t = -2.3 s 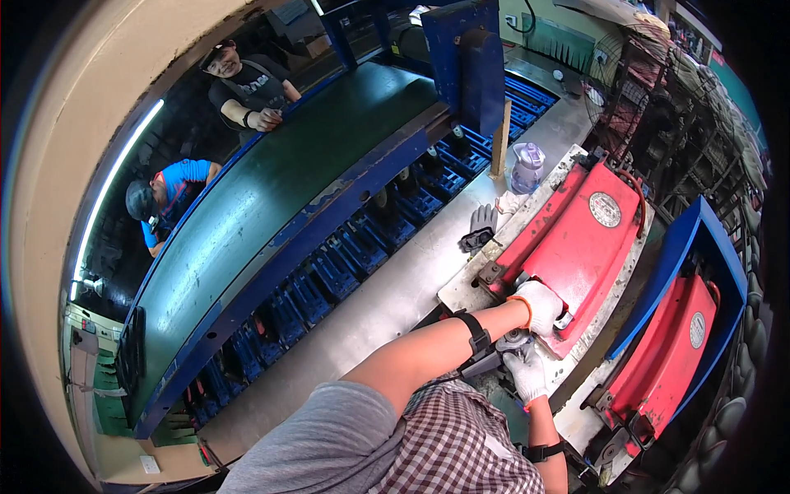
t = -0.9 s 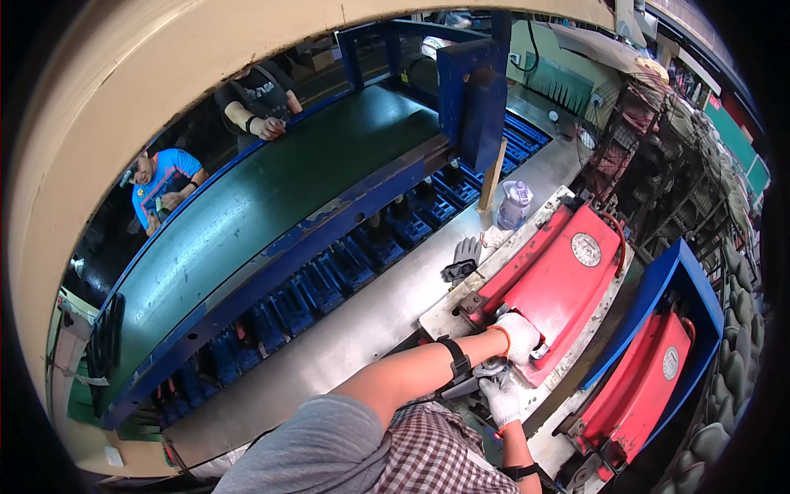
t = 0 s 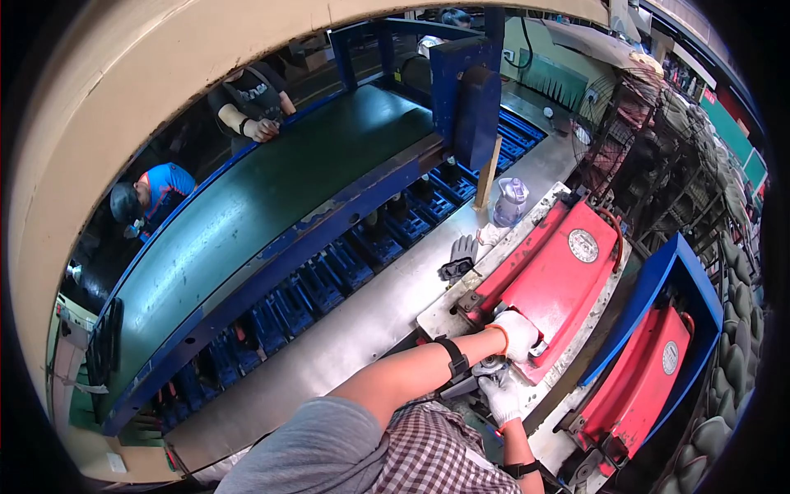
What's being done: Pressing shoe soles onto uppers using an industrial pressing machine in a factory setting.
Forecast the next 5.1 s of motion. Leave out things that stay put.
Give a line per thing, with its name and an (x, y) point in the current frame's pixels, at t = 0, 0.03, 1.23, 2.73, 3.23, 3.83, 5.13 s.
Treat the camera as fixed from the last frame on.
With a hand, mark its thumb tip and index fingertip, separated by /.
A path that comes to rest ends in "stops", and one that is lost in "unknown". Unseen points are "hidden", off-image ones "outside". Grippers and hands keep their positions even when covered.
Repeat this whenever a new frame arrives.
red press lid with black handle: (557, 279) (556, 279) (553, 278) (611, 230) stops
black shoe on last: hidden hidden hidden (497, 297) (356, 269) (346, 235) hidden
black shoe on last: hidden hidden hidden hidden hidden (297, 274) (541, 289)
metal cam latch with taped lever: (489, 372) (488, 372) (483, 375) (462, 365) stops
left hand: (516, 353)/(516, 345) (516, 352)/(516, 345) (516, 362)/(514, 347) (451, 303)/(464, 302) (359, 266)/(360, 269) (332, 258)/(319, 253) (468, 272)/(468, 225)
right hand: (480, 380)/(483, 367) (480, 380)/(483, 368) (468, 393)/(465, 406) (503, 325)/(520, 303) (477, 353)/(488, 337) (483, 352)/(486, 340) (520, 292)/(557, 284)

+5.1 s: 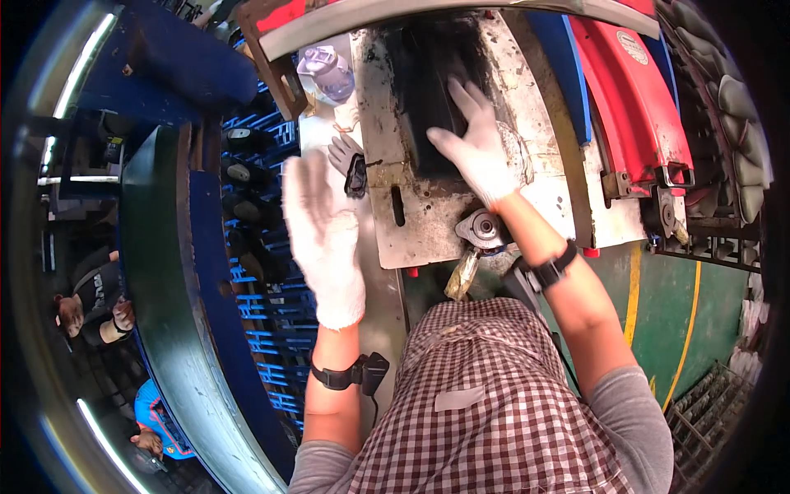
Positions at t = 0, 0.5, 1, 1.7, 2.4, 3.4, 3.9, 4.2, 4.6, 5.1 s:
red press lid with black handle: (457, 10) (457, 10) (500, 71) (452, 81) (448, 80) stops
red press lid with black handle: (632, 99) (632, 99) (632, 99) (632, 99) (632, 99) (614, 84) (634, 73) (672, 48) (656, 8) (656, 8)
black shoe on last: (444, 99) (441, 76) hidden hidden hidden hidden hidden hidden hidden hidden
black shoe on last: hidden hidden hidden hidden hidden hidden hidden hidden (642, 123) (586, 211)
metal cam latch with taped lever: (473, 253) (473, 253) (473, 253) (489, 243) (490, 229) stops
metal cam latch with taped lever: (669, 216) (669, 216) (669, 216) (669, 216) (667, 204) (661, 209) (654, 221) stops
right hand: (432, 134)/(456, 83) (425, 114)/(446, 81) (513, 268)/(509, 270) (472, 262)/(451, 271) (672, 189)/(670, 181) (657, 220)/(666, 206) (642, 226)/(644, 205) (615, 134)/(629, 101) (657, 133)/(637, 123) (600, 220)/(543, 174)

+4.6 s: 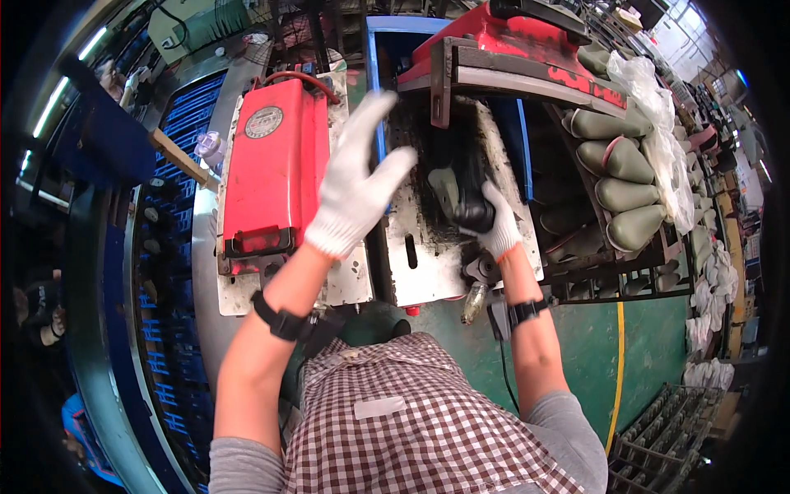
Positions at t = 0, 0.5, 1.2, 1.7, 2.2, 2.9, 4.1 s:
black shoe on last: (460, 179) (232, 263) (180, 346) (153, 317) (151, 310) stops
left hand: (412, 153)/(389, 94) (246, 305)/(275, 263) (190, 348)/(194, 349) (161, 326)/(151, 334) (236, 352)/(215, 344) stops
right hand: (482, 185)/(469, 180) (300, 274)/(293, 241) (319, 303)/(301, 277) (331, 303)/(318, 275) (328, 300)/(318, 271) (325, 297)/(318, 267) (330, 299)/(329, 269)

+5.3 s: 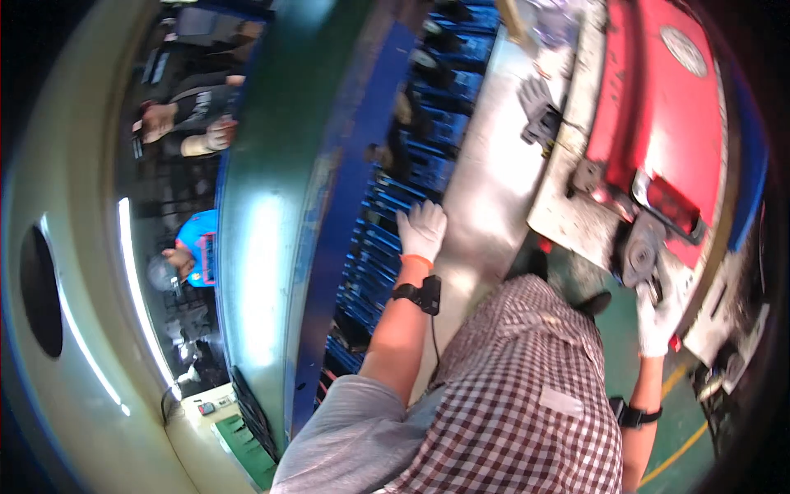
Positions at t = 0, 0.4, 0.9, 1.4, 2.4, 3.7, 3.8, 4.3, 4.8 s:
black shoe on last: (351, 331) hidden hidden hidden (383, 257) hidden hidden hidden hidden
left hand: (395, 212)/(415, 199) (370, 231)/(391, 215) (375, 233)/(396, 218) (367, 240)/(374, 237) (369, 260)/(374, 257) unknown
right hand: (645, 283)/(661, 255) (646, 284)/(661, 256) (648, 283)/(663, 254) (651, 285)/(666, 257) (661, 294)/(674, 263) unknown

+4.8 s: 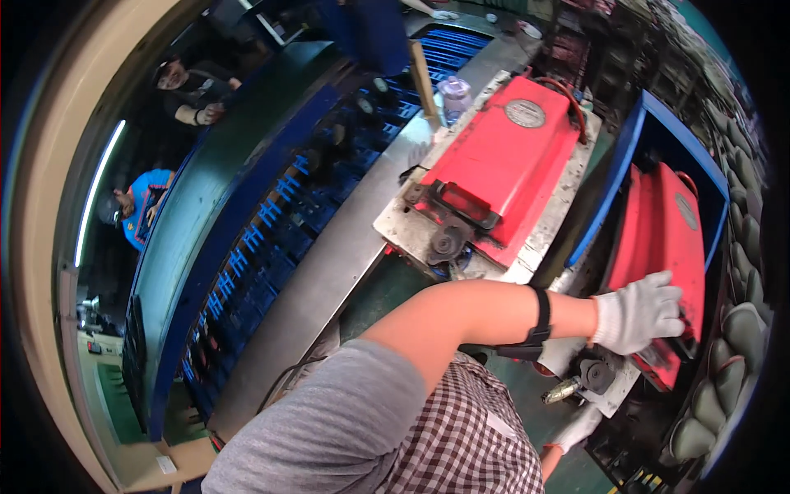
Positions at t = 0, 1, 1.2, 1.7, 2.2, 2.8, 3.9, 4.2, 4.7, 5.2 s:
red press lid with black handle: (663, 253) (641, 266) stops
metal cam latch with taped lever: (448, 251) (448, 251) (448, 251) (448, 251) (448, 251) (448, 251) (448, 251) (448, 251) (448, 251) (456, 271)
metal cam latch with taped lever: (583, 380) (598, 380) (599, 373) (600, 376) (602, 376) (603, 375) (605, 377) (604, 376) (607, 383) (601, 375)
left hand: (652, 343)/(665, 330) (564, 306)/(587, 300) (494, 231)/(499, 218) (488, 242)/(474, 231) stops
right hand: (596, 401)/(593, 399) (607, 402)/(616, 398) (615, 375)/(618, 381) (618, 376)/(626, 378) (621, 377)/(622, 382) (621, 376)/(631, 379) (623, 377)/(624, 379) (623, 377)/(626, 380) (629, 386)/(631, 382) (466, 297)/(469, 300)

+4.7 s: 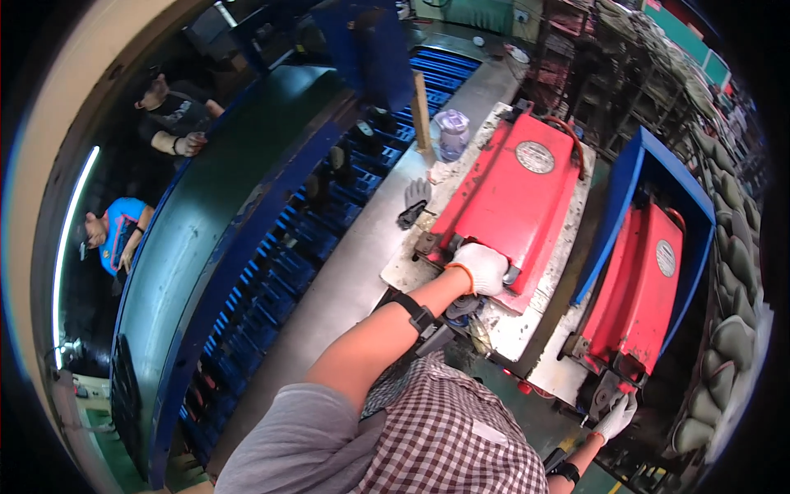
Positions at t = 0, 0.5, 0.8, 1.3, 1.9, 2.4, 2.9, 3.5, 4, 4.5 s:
red press lid with black handle: (512, 204) (506, 202) (509, 203) (529, 190) (550, 130) stops
black shoe on last: hidden hidden hidden hidden (499, 215) (343, 244) (297, 211) hidden hidden hidden
metal cam latch with taped lever: (469, 321) (467, 316) (460, 317) (435, 312) stops
left hand: (493, 284)/(488, 275) (492, 285)/(484, 274) (494, 286)/(487, 277) (536, 228)/(544, 207) (391, 217)/(392, 188) (338, 244)/(342, 242) (300, 226)/(283, 214) (404, 271)/(399, 254) stops
right hand: (626, 397)/(628, 393) (478, 340)/(478, 340) (411, 350)/(414, 363) (470, 283)/(469, 278) (514, 232)/(516, 220) (461, 282)/(473, 261) (461, 285)/(467, 271) (462, 281)/(466, 272) (463, 279)/(467, 270) (465, 283)/(471, 275)

